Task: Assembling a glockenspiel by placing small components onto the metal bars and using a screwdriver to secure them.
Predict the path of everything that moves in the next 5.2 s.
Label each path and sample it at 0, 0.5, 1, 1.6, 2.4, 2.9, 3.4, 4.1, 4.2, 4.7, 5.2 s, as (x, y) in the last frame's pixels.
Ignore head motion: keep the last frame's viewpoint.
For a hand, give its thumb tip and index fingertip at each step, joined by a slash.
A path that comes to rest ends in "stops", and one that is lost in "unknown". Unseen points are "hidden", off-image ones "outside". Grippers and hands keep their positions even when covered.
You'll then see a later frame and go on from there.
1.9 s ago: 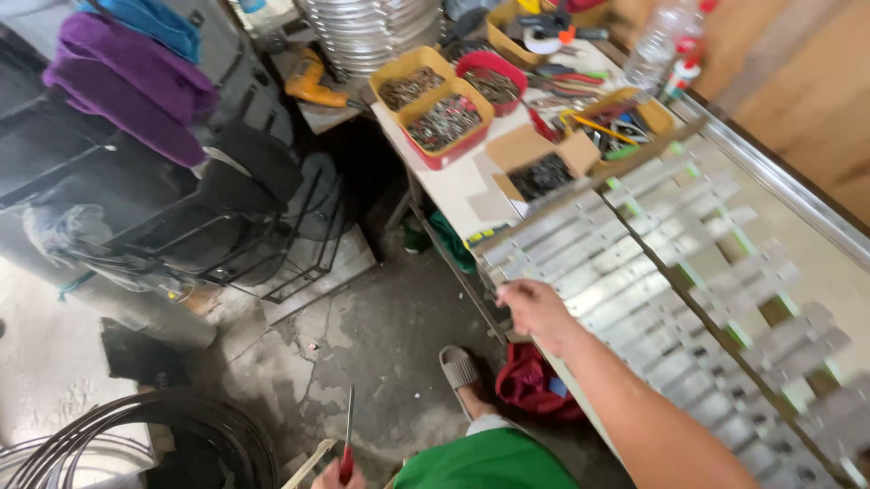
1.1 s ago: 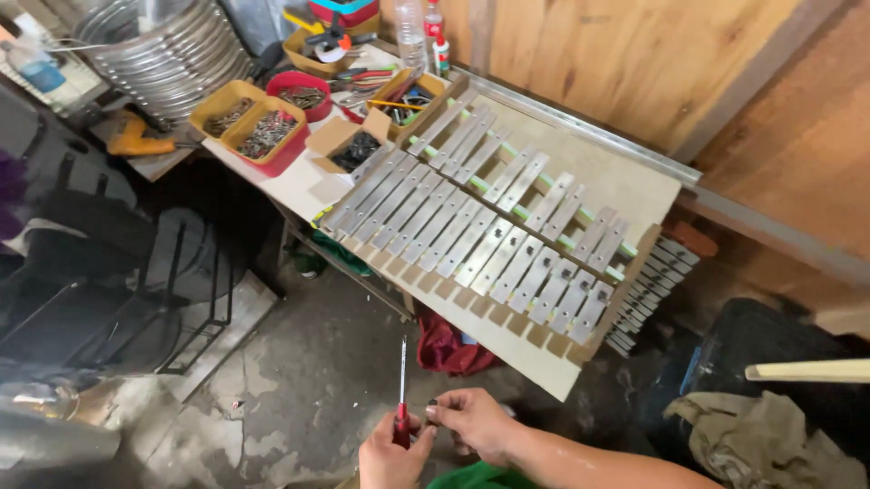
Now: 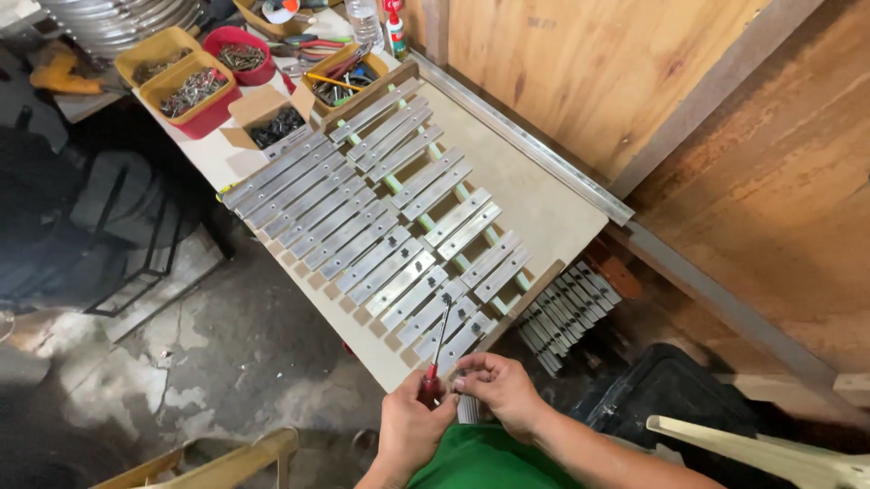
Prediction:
red-handled screwdriver: (434, 363) (405, 348) (347, 345) (357, 337) (355, 332) (357, 335) (358, 333) (355, 321) (355, 301) (345, 223) (347, 210)
small black screw: (455, 379) (453, 352) (439, 243) (386, 199) (377, 219) stops
left hand: (453, 396)/(439, 403) (410, 387)/(412, 373) (366, 376)/(363, 359) (384, 349)/(375, 345) (378, 343)/(366, 340) (381, 349)/(368, 344) (381, 348)/(368, 342) (383, 351)/(353, 340) (374, 340)/(350, 319) (353, 227)/(330, 221) (355, 211)/(332, 203)
right hand: (457, 382)/(458, 366) (451, 358)/(449, 345) (439, 250)/(440, 238) (385, 204)/(382, 198) (381, 217)/(370, 209) (383, 218)/(372, 212) (385, 220)/(372, 214) (384, 223)/(378, 225) stops

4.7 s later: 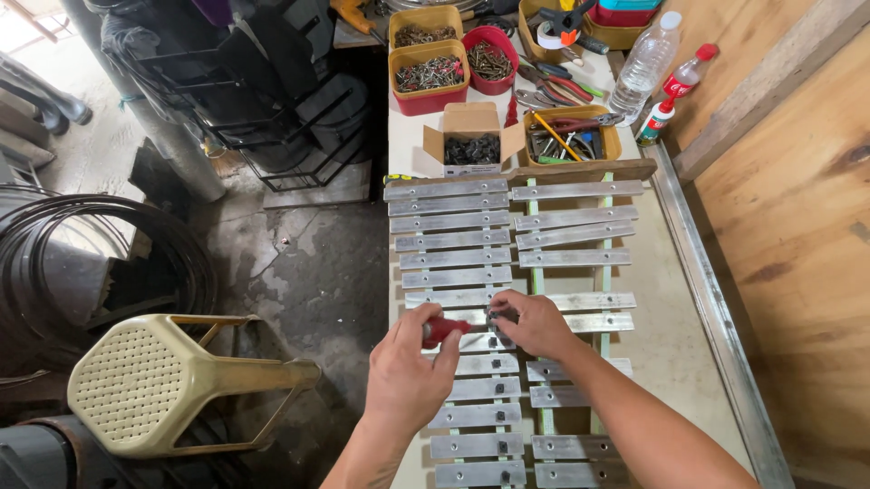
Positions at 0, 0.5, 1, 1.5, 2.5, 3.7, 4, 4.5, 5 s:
red-handled screwdriver: (451, 327) (464, 312) (461, 306) (481, 293) hidden hidden hidden hidden hidden
left hand: (456, 338)/(440, 313) (470, 320)/(456, 295) (468, 310)/(448, 286) (503, 298)/(480, 273) (509, 288)/(491, 288) (513, 292)/(504, 285) (510, 291)/(513, 284) (523, 285)/(500, 285) (506, 290)/(502, 297)
right hand: (495, 320)/(492, 307) (495, 320)/(491, 313) (492, 319)/(490, 313) (500, 321)/(488, 308) (504, 314)/(519, 321) (520, 321)/(515, 324) (515, 309)/(504, 307) (514, 314)/(519, 314) (509, 315)/(518, 320)

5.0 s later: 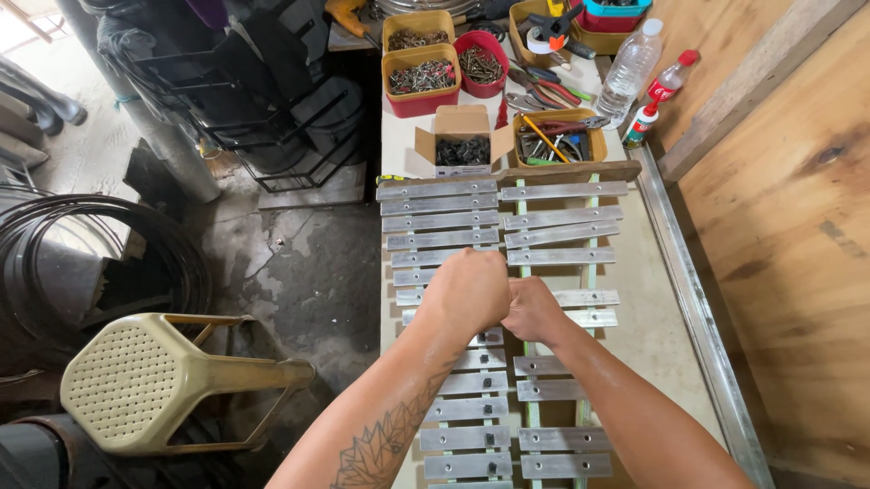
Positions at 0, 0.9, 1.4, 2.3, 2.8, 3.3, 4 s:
left hand: (491, 287)/(488, 293) (503, 280)/(494, 281) (495, 280)/(498, 286) (501, 278)/(493, 282) (497, 278)/(501, 281) (495, 286)/(483, 280) (510, 284)/(509, 279)
right hand: (497, 313)/(504, 317) (488, 309)/(497, 312) (490, 310)/(498, 315) (479, 308)/(490, 314) (490, 306)/(501, 313) (478, 307)/(479, 303) (482, 307)/(488, 302)

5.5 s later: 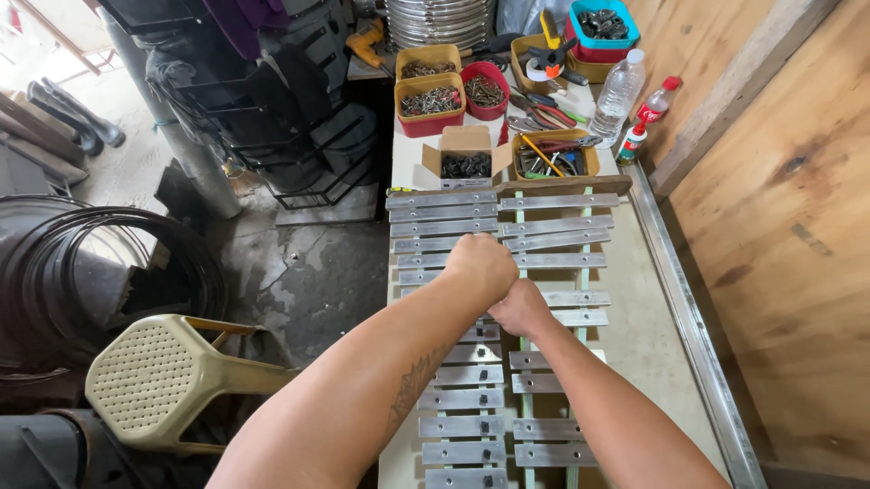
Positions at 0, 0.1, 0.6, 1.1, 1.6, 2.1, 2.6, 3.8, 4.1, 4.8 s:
red-handled screwdriver: hidden hidden hidden hidden hidden hidden hidden (403, 450) (373, 467) (334, 486)
left hand: (499, 275)/(496, 276) (498, 279)/(495, 283) (482, 284)/(480, 275) (490, 277)/(488, 290) (493, 275)/(491, 274) (507, 276)/(504, 280) (499, 280)/(495, 286) outside outside outside
right hand: (485, 305)/(497, 309) (483, 304)/(497, 310) (476, 306)/(476, 304) (484, 307)/(489, 306) (481, 306)/(492, 309) (485, 305)/(494, 306) (485, 307)/(495, 304) outside/(396, 458) outside/(390, 476) outside

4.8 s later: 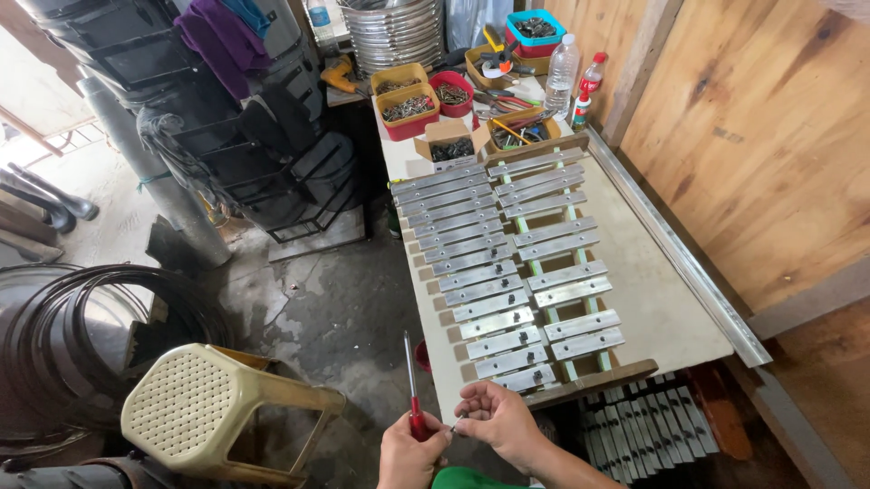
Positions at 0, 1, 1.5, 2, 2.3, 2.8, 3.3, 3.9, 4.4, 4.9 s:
red-handled screwdriver: (415, 398) (470, 324) (448, 323) (442, 313) (443, 310) (444, 312) (444, 313) (444, 310) (444, 240) (407, 215)
small black screw: (454, 428) (501, 329) (503, 234) (491, 241) (490, 243) (489, 246) (490, 244) (490, 245) (492, 243) (505, 216)
left hand: (449, 433)/(439, 434) (503, 353)/(493, 354) (475, 336)/(472, 342) (466, 325)/(464, 329) (466, 321)/(464, 327) (465, 324)/(463, 328) (464, 325)/(463, 330) (464, 324)/(462, 327) (440, 269)/(420, 250) (421, 215)/(410, 199)
right hand: (456, 426)/(461, 399) (505, 338)/(503, 325) (506, 230)/(502, 227) (495, 239)/(492, 236) (494, 242)/(490, 240) (496, 245)/(491, 243) (496, 244)/(491, 241) (495, 246)/(490, 243) (496, 248)/(489, 237) (502, 221)/(499, 212)

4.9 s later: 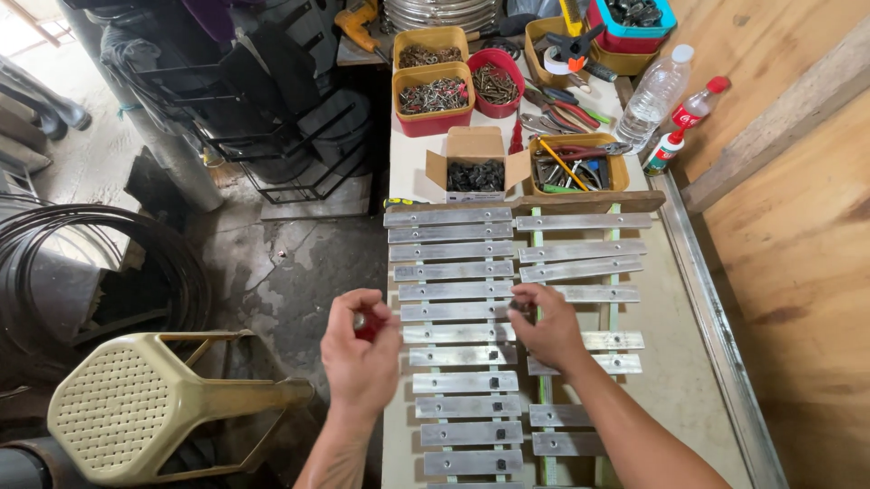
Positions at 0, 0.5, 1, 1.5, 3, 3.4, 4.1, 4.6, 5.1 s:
small black screw: (517, 306) hidden hidden hidden hidden hidden (497, 325) stops
left hand: (390, 325)/(379, 300) (388, 360)/(395, 334) (396, 362)/(403, 338) (396, 363)/(402, 336) (397, 361)/(405, 335) (393, 359)/(396, 332) (392, 349)/(394, 320) (395, 349)/(396, 319) (400, 349)/(400, 318)
right hand: (511, 314)/(512, 295) (550, 336)/(520, 336) (545, 343)/(518, 338) (543, 341)/(517, 337) (543, 340)/(518, 339) (537, 331)/(519, 313) (500, 329)/(499, 304) (495, 329)/(494, 306) (493, 330)/(492, 307)

